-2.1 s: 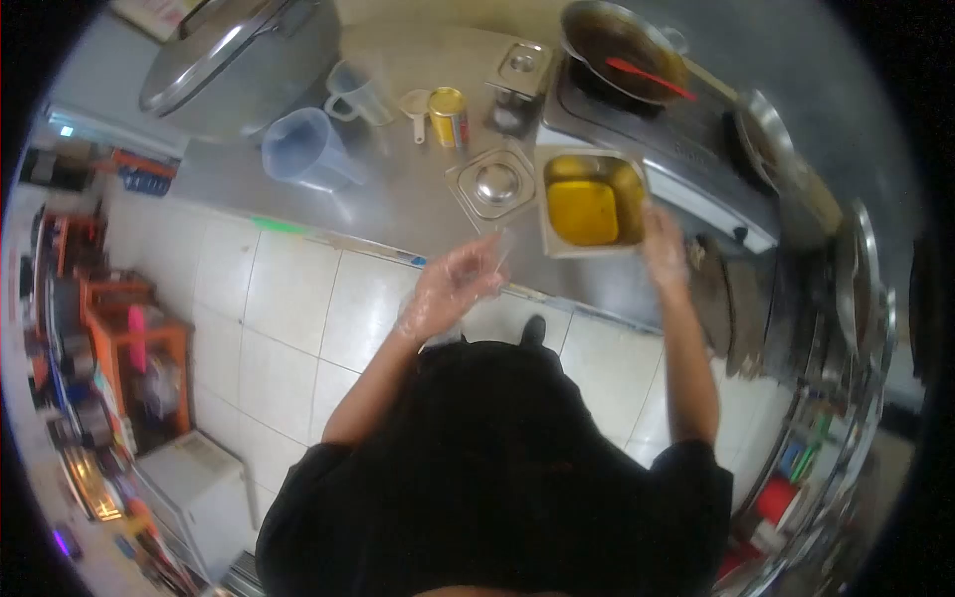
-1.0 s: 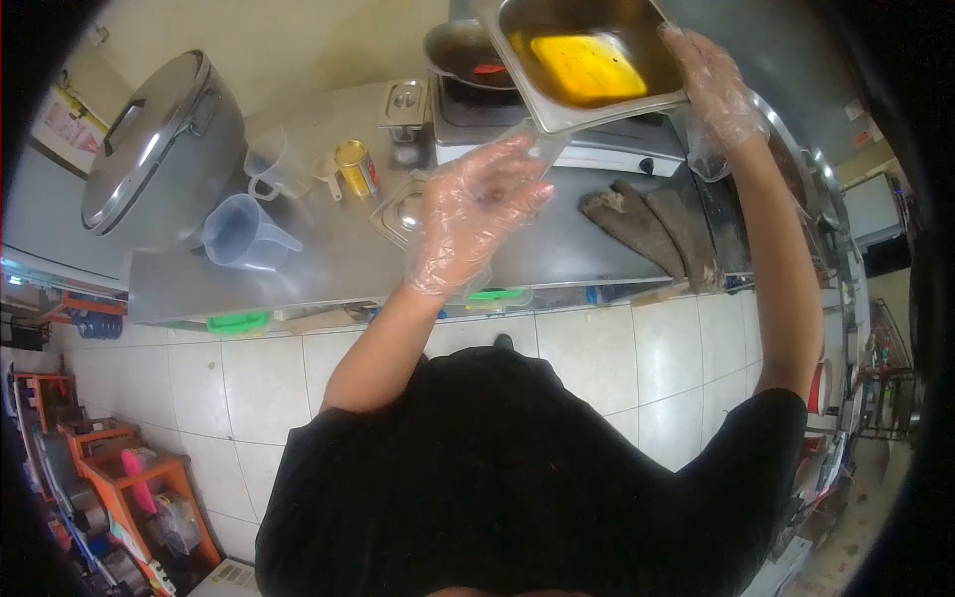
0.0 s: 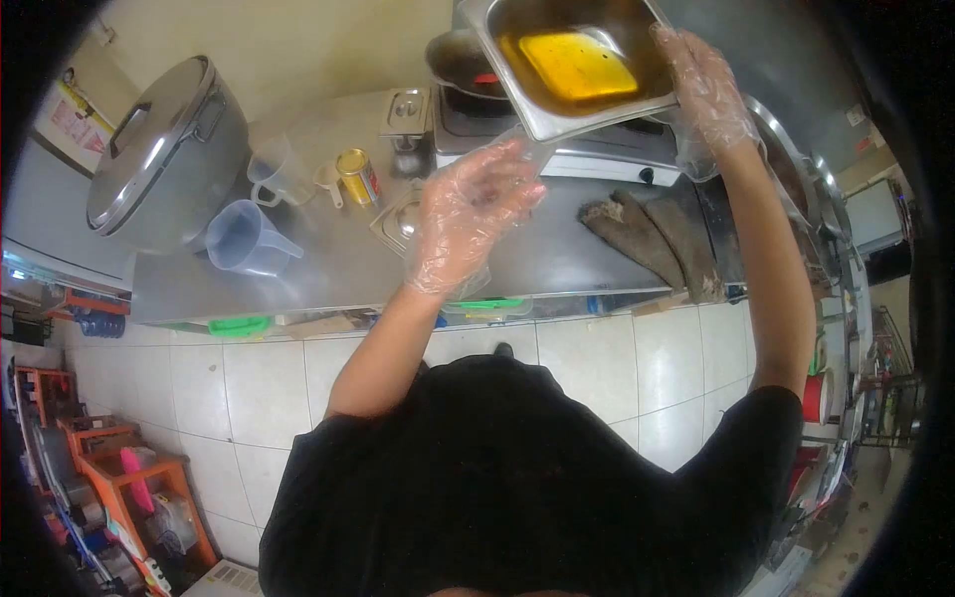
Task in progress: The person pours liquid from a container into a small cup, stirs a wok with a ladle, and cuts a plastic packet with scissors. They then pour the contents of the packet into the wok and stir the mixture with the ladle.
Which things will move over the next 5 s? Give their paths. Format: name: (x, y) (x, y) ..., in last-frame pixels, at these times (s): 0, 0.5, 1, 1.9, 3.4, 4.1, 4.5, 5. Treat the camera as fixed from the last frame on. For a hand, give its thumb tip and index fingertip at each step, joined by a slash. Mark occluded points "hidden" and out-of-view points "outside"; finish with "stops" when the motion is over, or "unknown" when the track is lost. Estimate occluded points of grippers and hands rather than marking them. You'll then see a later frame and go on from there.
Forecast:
square steel oil container: (576, 57) (583, 56) (595, 57) (595, 62) (525, 215) (511, 216) stops
small clear measuring cup: (527, 158) (539, 156) (554, 157) (553, 160) (431, 212) (595, 275) (754, 366) (797, 378)
left hand: (540, 188)/(518, 144) (554, 182)/(532, 140) (566, 181)/(546, 141) (565, 184)/(545, 144) (440, 234)/(424, 195) (592, 298)/(596, 263) (752, 377)/(758, 363) (804, 378)/(803, 373)
right hand: (661, 27)/(671, 33) (670, 31)/(674, 36) (684, 36)/(696, 34) (686, 37)/(701, 39) (567, 218)/(566, 227) (583, 282)/(583, 278) (680, 432)/(678, 426) (785, 384)/(787, 379)

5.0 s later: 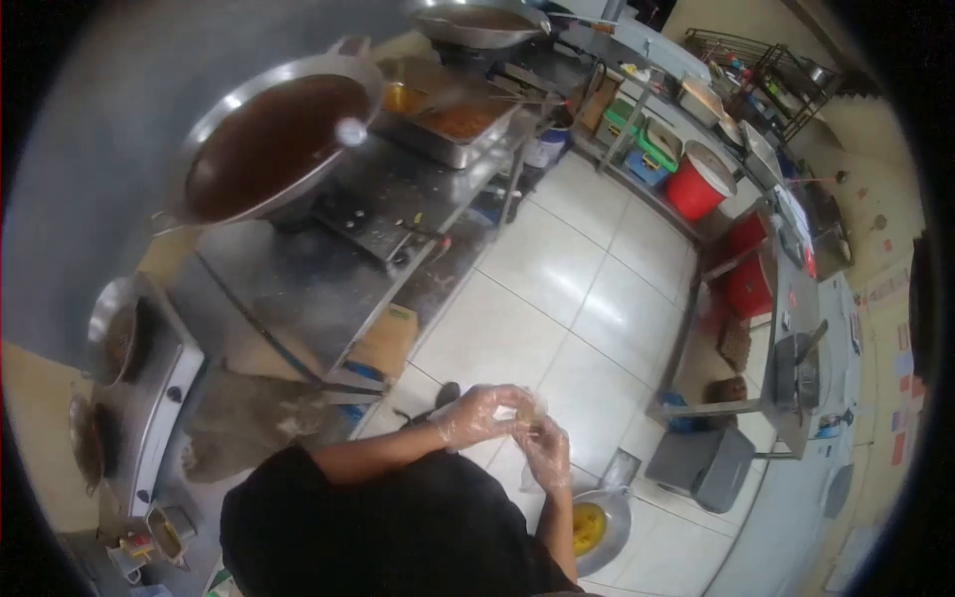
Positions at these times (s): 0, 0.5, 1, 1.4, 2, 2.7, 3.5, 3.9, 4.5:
small clear measuring cup: (530, 409) (664, 219) (666, 104) (622, 14) (556, 5) outside outside outside hidden
left hand: (526, 422)/(529, 401) (669, 219)/(667, 213) (656, 104)/(649, 99) (610, 68)/(603, 67) (601, 56)/(591, 57) (607, 49)/(597, 50) (610, 48)/(600, 49) (607, 52)/(598, 56) (648, 157)/(646, 169)
right hand: (515, 432)/(522, 410) (656, 223)/(659, 213) (662, 106)/(660, 100) (622, 18)/(620, 17) outside stops

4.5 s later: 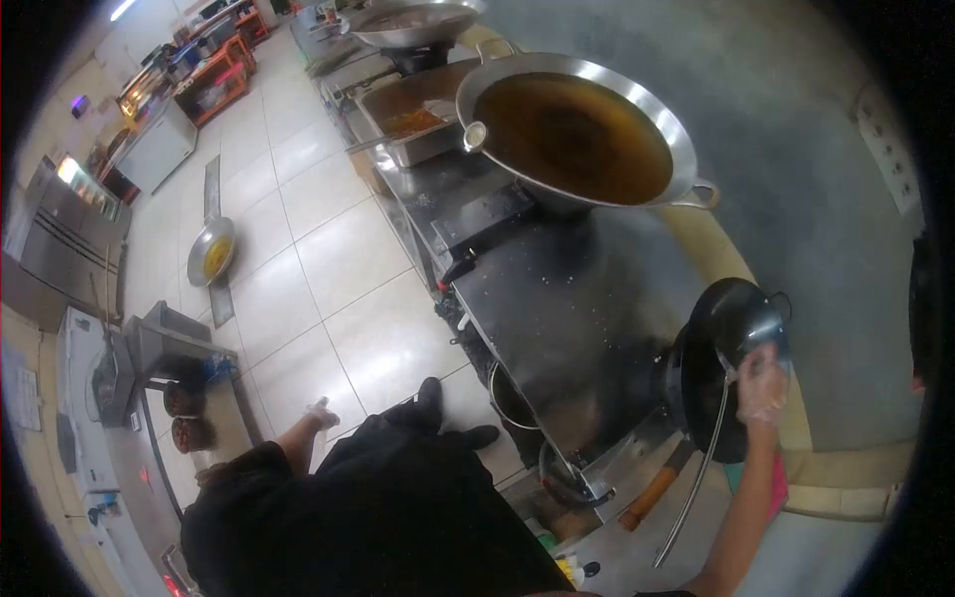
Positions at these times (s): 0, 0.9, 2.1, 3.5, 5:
small clear measuring cup: hidden hidden (259, 85) (319, 23) (317, 25)
left hand: (337, 415)/(329, 402) (283, 371)/(284, 365) (200, 244)/(203, 249) (243, 70)/(244, 74) (303, 20)/(305, 21)
right hand: (751, 353)/(758, 350) (742, 384)/(758, 382) (249, 90)/(251, 89) (313, 23)/(318, 21) (323, 15)/(327, 19)

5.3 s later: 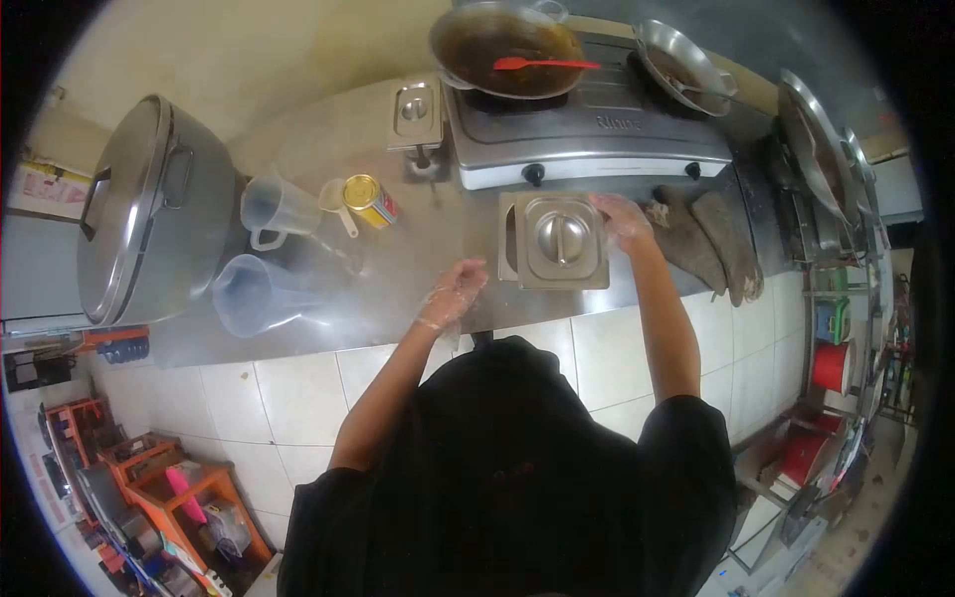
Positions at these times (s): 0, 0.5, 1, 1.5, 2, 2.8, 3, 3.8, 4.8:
square steel oil container: (543, 239) (548, 239) (538, 247) (352, 154) (329, 110) (347, 128) hidden hidden hidden
square steel lid: (563, 239) (549, 233) (538, 242) (346, 143) (326, 97) (343, 117) hidden hidden hidden
left hand: (484, 275)/(483, 262) (509, 249)/(500, 243) (495, 252)/(486, 243) (298, 182)/(296, 184) (315, 118)/(316, 120) (341, 129)/(339, 118) (406, 155)/(413, 129) (800, 444)/(794, 449) (860, 408)/(858, 406)
right hand: (597, 197)/(591, 196) (585, 268)/(597, 262) (589, 258)/(586, 260) (451, 142)/(447, 148) (471, 278)/(470, 270) (585, 402)/(571, 378) (678, 447)/(657, 410) (803, 445)/(803, 448) (852, 407)/(849, 397)

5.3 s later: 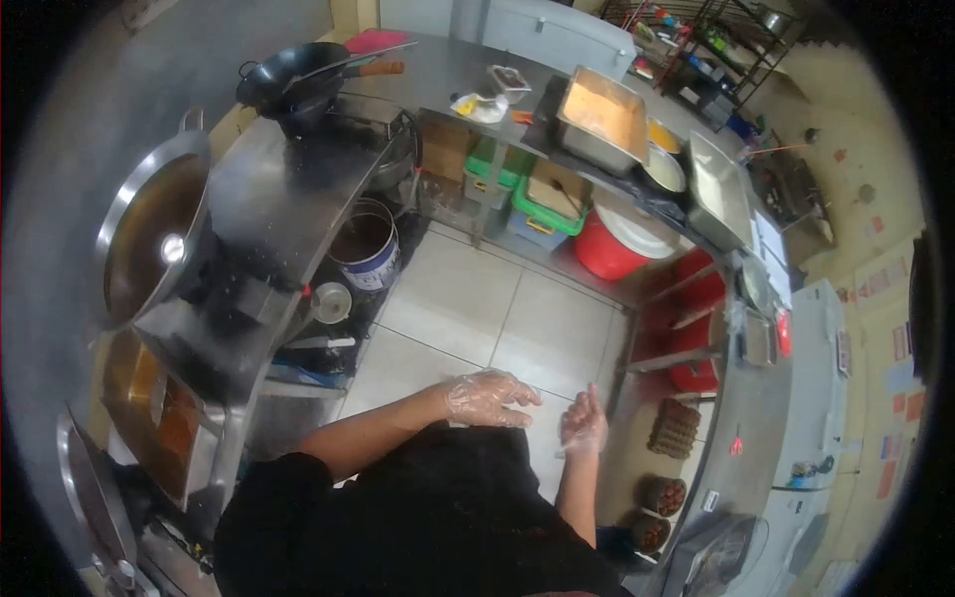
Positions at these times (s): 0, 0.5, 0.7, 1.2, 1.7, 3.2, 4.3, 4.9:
left hand: (529, 423)/(534, 400) (520, 195)/(519, 191) (522, 149)/(524, 146) (489, 81)/(491, 80) (497, 77)/(490, 83) (497, 65)/(486, 49) (488, 66)/(480, 51) (487, 67)/(480, 53)
right hand: (594, 388)/(587, 386) (556, 173)/(549, 179) (534, 116)/(525, 130) (528, 74)/(528, 81) (511, 61)/(513, 61) (513, 63)/(512, 61) (508, 71)/(510, 77) (507, 64)/(507, 65)

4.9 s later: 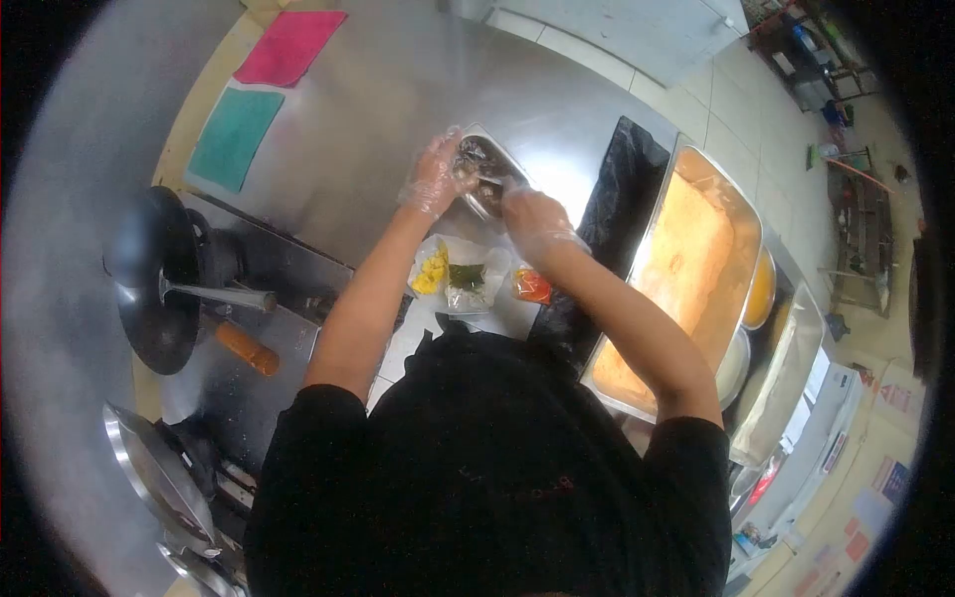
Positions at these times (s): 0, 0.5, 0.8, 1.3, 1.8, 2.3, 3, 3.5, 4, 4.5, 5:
plastic-lined steel pan of brown paste: (489, 176) (489, 172) (487, 166) (491, 177) (494, 183) (494, 184) (499, 182) (499, 182) (504, 182) (503, 181) (479, 196)
dark-handled metal spoon: (498, 184) (494, 185) (489, 178) (497, 182) (509, 186) (510, 188) (519, 190) (517, 191) (532, 200) (543, 198) (511, 152)
left hand: (475, 173)/(459, 127) (476, 172)/(458, 128) (475, 172)/(460, 127) (484, 176)/(471, 133) (485, 178)/(473, 130) (483, 178)/(469, 136) (482, 179)/(471, 133) (483, 179)/(475, 133) (487, 178)/(477, 133) (492, 180)/(476, 132) (447, 240)/(434, 207)
right hand: (515, 204)/(516, 194) (504, 205)/(505, 196) (499, 202)/(499, 195) (511, 205)/(513, 209) (541, 198)/(543, 201) (537, 196)/(546, 203) (550, 210)/(552, 213) (533, 209)/(539, 215) (555, 202)/(547, 203) (582, 203)/(572, 214) (560, 152)/(546, 163)

